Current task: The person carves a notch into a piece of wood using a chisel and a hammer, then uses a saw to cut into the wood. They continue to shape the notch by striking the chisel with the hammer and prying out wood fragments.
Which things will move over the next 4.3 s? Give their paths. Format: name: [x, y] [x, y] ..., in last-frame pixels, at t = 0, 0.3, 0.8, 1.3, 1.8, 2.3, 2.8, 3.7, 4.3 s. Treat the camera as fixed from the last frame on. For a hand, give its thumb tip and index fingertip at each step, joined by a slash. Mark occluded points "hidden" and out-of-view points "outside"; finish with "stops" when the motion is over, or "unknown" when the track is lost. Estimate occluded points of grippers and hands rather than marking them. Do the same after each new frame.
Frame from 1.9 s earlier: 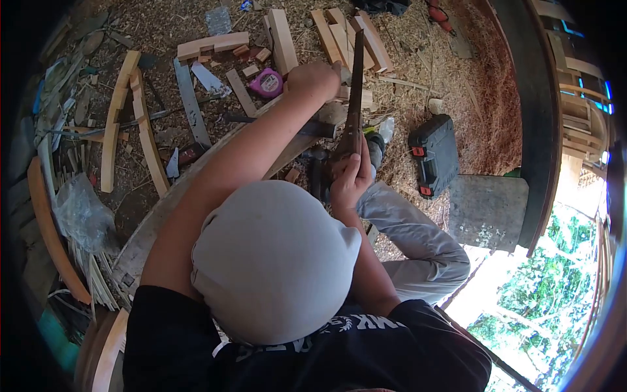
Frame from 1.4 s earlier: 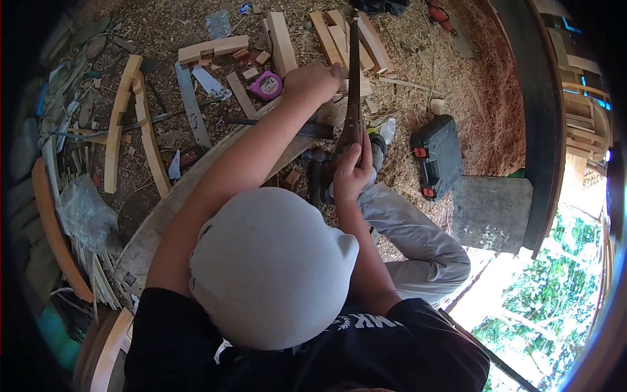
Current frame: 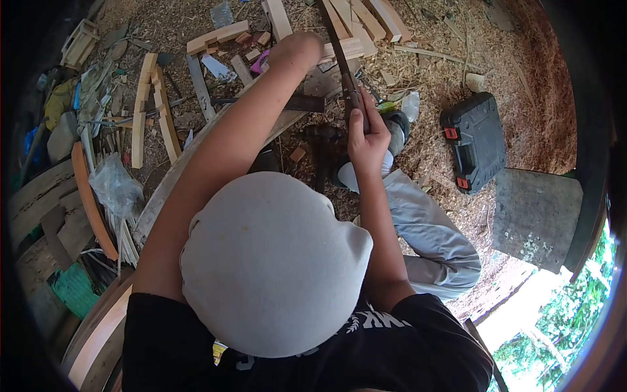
hand saw with brown handle: [344, 69] [341, 67] [344, 82] [342, 68] [343, 72] [340, 60] [344, 71] [342, 68] [397, 82]
left hand: [308, 48]/[306, 50] [306, 43]/[305, 46] [306, 52]/[309, 50] [308, 48]/[309, 47] [310, 45]/[311, 47] [310, 44]/[310, 49] [312, 44]/[311, 48] [314, 32]/[310, 50] [312, 32]/[307, 50]
right hand: [357, 110]/[365, 89] [352, 108]/[360, 88] [352, 121]/[362, 102] [352, 114]/[362, 96] [355, 122]/[365, 104] [353, 113]/[361, 95] [357, 124]/[367, 106] [355, 126]/[364, 109] [390, 108]/[404, 98]

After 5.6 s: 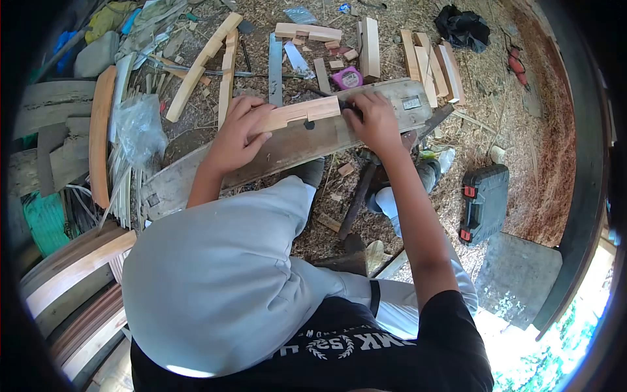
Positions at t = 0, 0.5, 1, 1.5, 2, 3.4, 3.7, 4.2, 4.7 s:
notched pale wood piece: [296, 114] [310, 118] stops
dark metal chisel: [347, 107] [399, 83] [359, 83] [351, 81] [347, 81] [321, 90] [326, 91] [318, 87] [316, 85]
dark hammer: [358, 198] [358, 198] [358, 198] [358, 198] [358, 198] [361, 189] [364, 188] [369, 187] [369, 185]
left hand: [265, 135]/[272, 108] [285, 136]/[290, 111] [285, 116]/[286, 96] [266, 86]/[273, 78] [262, 79]/[271, 74] [318, 49]/[328, 68] [331, 48]/[336, 69] [315, 41]/[321, 62] [309, 36]/[317, 57]
right hand: [350, 111]/[353, 102] [387, 84]/[395, 82] [342, 94]/[352, 79] [334, 94]/[343, 80] [333, 94]/[338, 79] [352, 199]/[371, 194] [356, 197]/[370, 194] [361, 195]/[372, 193] [360, 194]/[371, 193]

